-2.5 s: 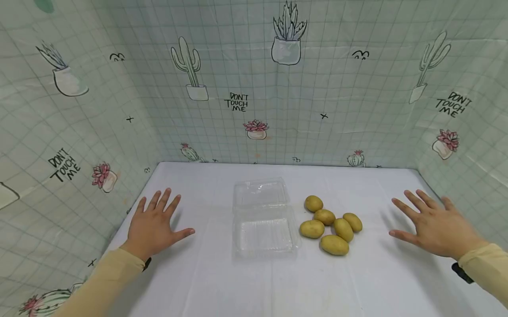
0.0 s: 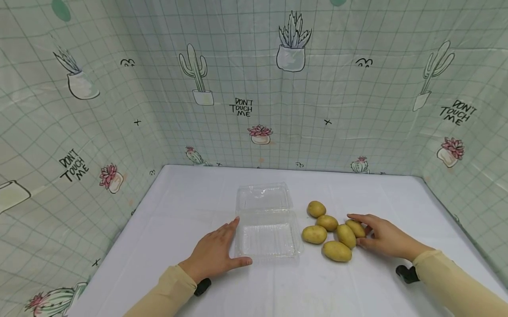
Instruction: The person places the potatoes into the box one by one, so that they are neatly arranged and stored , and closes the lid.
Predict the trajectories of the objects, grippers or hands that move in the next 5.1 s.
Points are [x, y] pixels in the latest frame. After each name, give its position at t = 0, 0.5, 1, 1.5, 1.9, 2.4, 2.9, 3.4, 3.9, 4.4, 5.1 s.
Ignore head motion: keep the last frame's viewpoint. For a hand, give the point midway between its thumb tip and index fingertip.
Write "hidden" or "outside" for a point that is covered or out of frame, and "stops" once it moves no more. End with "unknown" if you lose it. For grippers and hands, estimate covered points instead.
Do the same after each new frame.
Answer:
small yellow potato: [356, 229] [356, 230] [357, 229] [359, 228] [362, 218] [335, 202] [293, 205] [272, 212] [264, 221] [260, 229] [259, 236]
right hand: [352, 227] [352, 227] [352, 228] [355, 227] [359, 217] [331, 204] [291, 206] [270, 214] [263, 222] [259, 230] [260, 236]

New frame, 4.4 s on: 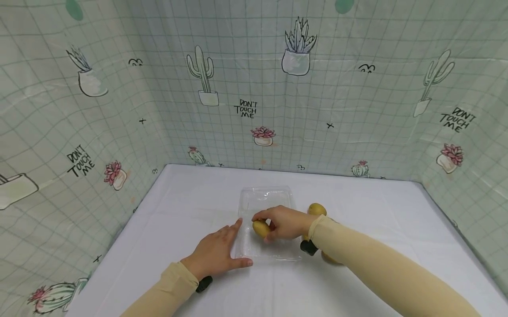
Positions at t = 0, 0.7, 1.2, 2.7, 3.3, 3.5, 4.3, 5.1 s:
small yellow potato: [262, 229] [261, 236] [258, 234] [254, 236] stops
right hand: [261, 230] [262, 236] [262, 233] [263, 225] [259, 235] [258, 236] [255, 232] [284, 213]

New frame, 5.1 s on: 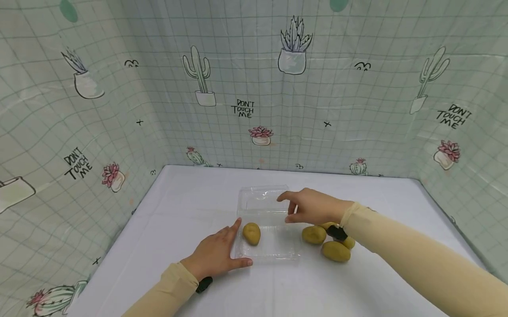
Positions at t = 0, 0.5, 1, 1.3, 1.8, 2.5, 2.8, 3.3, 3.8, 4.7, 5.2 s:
oval yellow potato: hidden [345, 236] [345, 236] [345, 236] [344, 236] [347, 236] [349, 236] [350, 227] [338, 215] [300, 216] [285, 219]
right hand: [283, 212] [327, 212] [347, 229] [348, 234] [344, 236] [345, 236] [347, 235] [349, 226] [336, 216] [300, 217] [285, 220]

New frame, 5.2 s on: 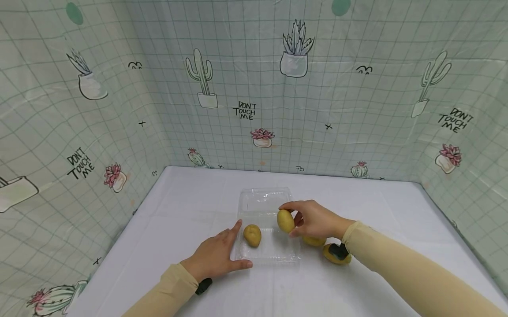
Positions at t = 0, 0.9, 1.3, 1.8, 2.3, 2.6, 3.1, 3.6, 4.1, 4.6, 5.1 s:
oval yellow potato: [286, 221] [274, 231] [270, 234] stops
right hand: [285, 222] [275, 231] [272, 233] [269, 234] [268, 233] [268, 232] [268, 232] [268, 232] [271, 230] [297, 209] [329, 224]

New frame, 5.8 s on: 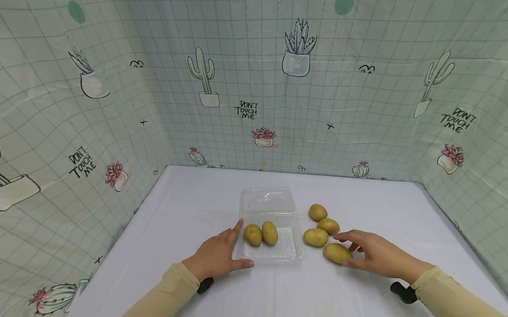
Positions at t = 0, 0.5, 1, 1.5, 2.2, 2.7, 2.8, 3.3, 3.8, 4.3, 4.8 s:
long yellow potato: [337, 254] [337, 253] [337, 254] [339, 253] [339, 253] [339, 253] [340, 253] [342, 245] [333, 236] [320, 224] [300, 221]
right hand: [338, 249] [338, 254] [335, 252] [335, 253] [335, 253] [336, 252] [336, 252] [338, 244] [331, 236] [319, 224] [299, 221]

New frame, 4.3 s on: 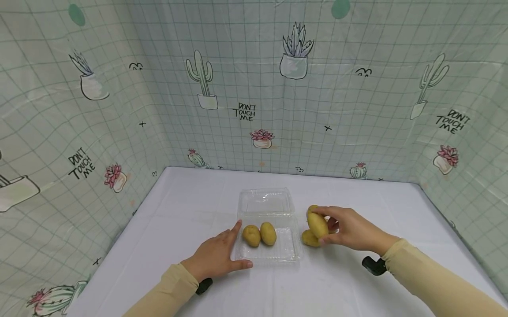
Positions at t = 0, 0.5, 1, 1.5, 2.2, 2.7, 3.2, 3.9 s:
long yellow potato: [317, 225] [298, 222] [288, 224] [284, 227] [283, 231] stops
right hand: [317, 225] [297, 222] [286, 224] [282, 227] [282, 231] stops

